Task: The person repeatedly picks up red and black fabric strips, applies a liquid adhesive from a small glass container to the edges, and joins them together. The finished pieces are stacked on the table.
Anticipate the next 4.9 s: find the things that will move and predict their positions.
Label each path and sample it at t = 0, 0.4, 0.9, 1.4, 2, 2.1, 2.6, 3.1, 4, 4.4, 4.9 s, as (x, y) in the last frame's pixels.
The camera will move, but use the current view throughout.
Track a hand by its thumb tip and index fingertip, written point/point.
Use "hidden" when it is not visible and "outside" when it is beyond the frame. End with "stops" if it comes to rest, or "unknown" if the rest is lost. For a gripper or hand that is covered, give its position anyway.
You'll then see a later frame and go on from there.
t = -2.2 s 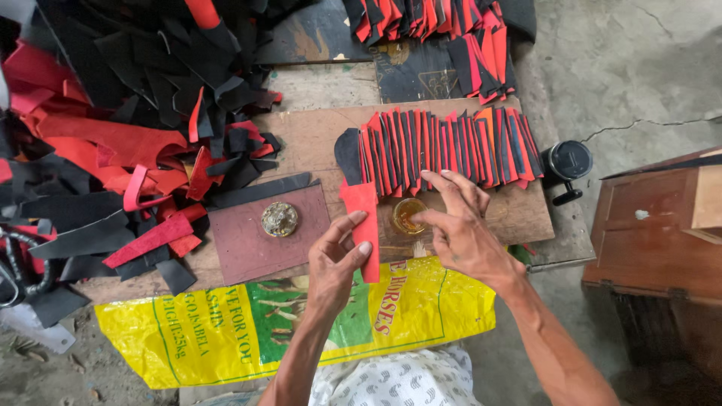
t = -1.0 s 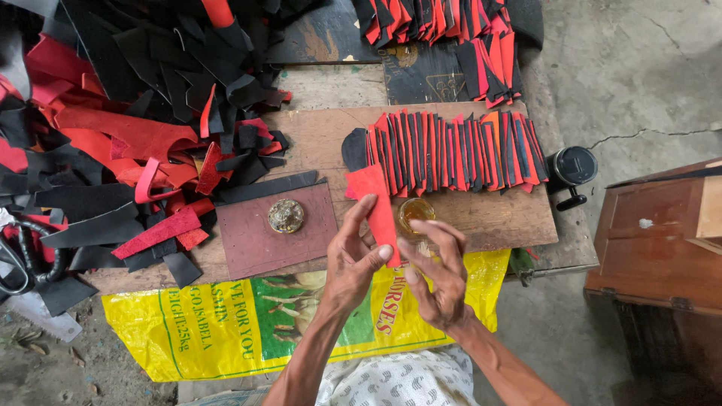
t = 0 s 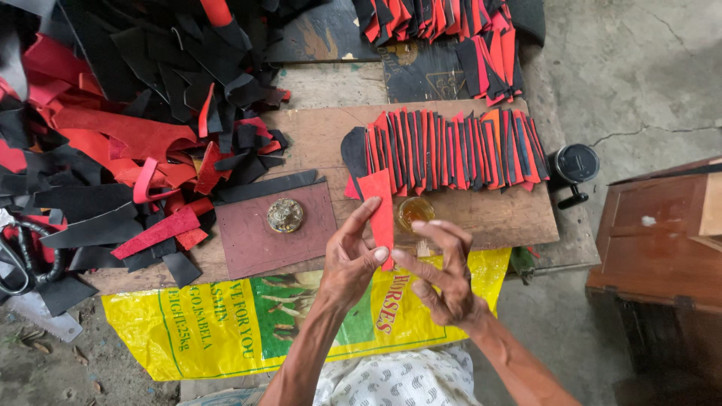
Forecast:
red tapered fabric strip: (380, 214) (390, 224) (398, 238) (397, 231) (358, 197) (361, 202) (366, 199) (358, 197) (358, 163) (352, 169) (352, 169)
black tapered fabric strip: (467, 68) (467, 68) (467, 68) (467, 68) (467, 68) (467, 68) (467, 68) (467, 68) (467, 68) (467, 68) (441, 110)
left hand: (387, 252)/(378, 199) (388, 265)/(387, 209) (392, 281)/(397, 220) (405, 273)/(397, 213) (383, 234)/(355, 191) (380, 236)/(358, 202) (389, 233)/(356, 185) (385, 228)/(349, 185) (355, 178)/(350, 150) (350, 187)/(345, 160) (344, 184)/(339, 162)
right hand: (416, 278)/(398, 247) (416, 250)/(404, 214) (425, 229)/(419, 188) (419, 240)/(416, 195) (408, 281)/(400, 245) (411, 276)/(396, 244) (418, 275)/(404, 231) (424, 281)/(399, 240) (463, 223)/(463, 198) (481, 102)/(499, 63) (471, 91)/(491, 43)

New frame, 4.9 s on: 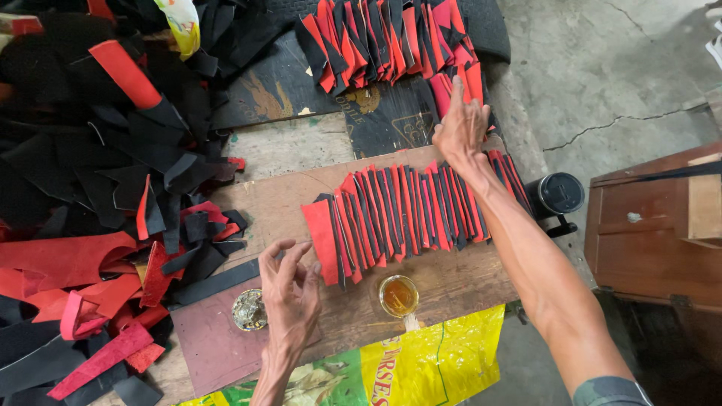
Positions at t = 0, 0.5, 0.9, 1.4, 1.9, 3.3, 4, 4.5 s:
black tapered fabric strip: (416, 179) (387, 249) (340, 329) (325, 358) (340, 364) (384, 392) (376, 381) (372, 351)
left hand: (316, 268)/(306, 244) (383, 260)/(371, 247) (335, 309)/(325, 287) (326, 347)/(312, 315) (342, 359)/(324, 314) (387, 401)/(373, 326) (381, 390)/(364, 314) (378, 359)/(364, 304)
right hand: (445, 125)/(461, 74) (414, 281)/(430, 203) (438, 325)/(404, 303) (443, 326)/(413, 316) (441, 325)/(412, 317) (405, 366)/(393, 331) (402, 391)/(390, 354) (413, 391)/(399, 350)

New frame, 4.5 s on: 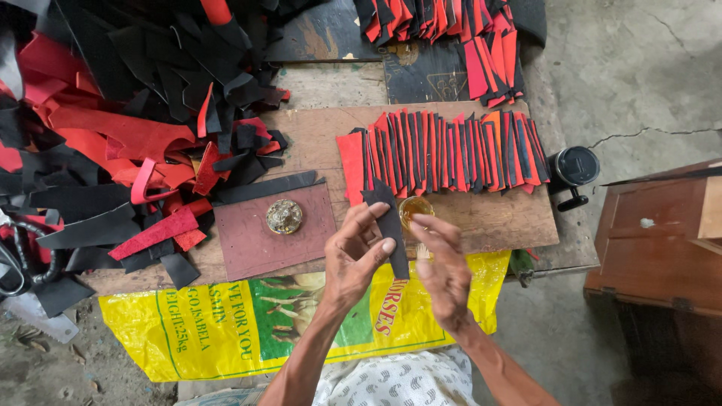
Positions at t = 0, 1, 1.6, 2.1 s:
black tapered fabric strip: (391, 229) (384, 215) (376, 212) (375, 217)
left hand: (394, 243)/(387, 205) (397, 249)/(376, 195) (391, 242)/(366, 191) (382, 242)/(365, 195)
right hand: (422, 264)/(414, 232) (411, 266)/(406, 239) (413, 271)/(402, 242) (426, 272)/(410, 247)

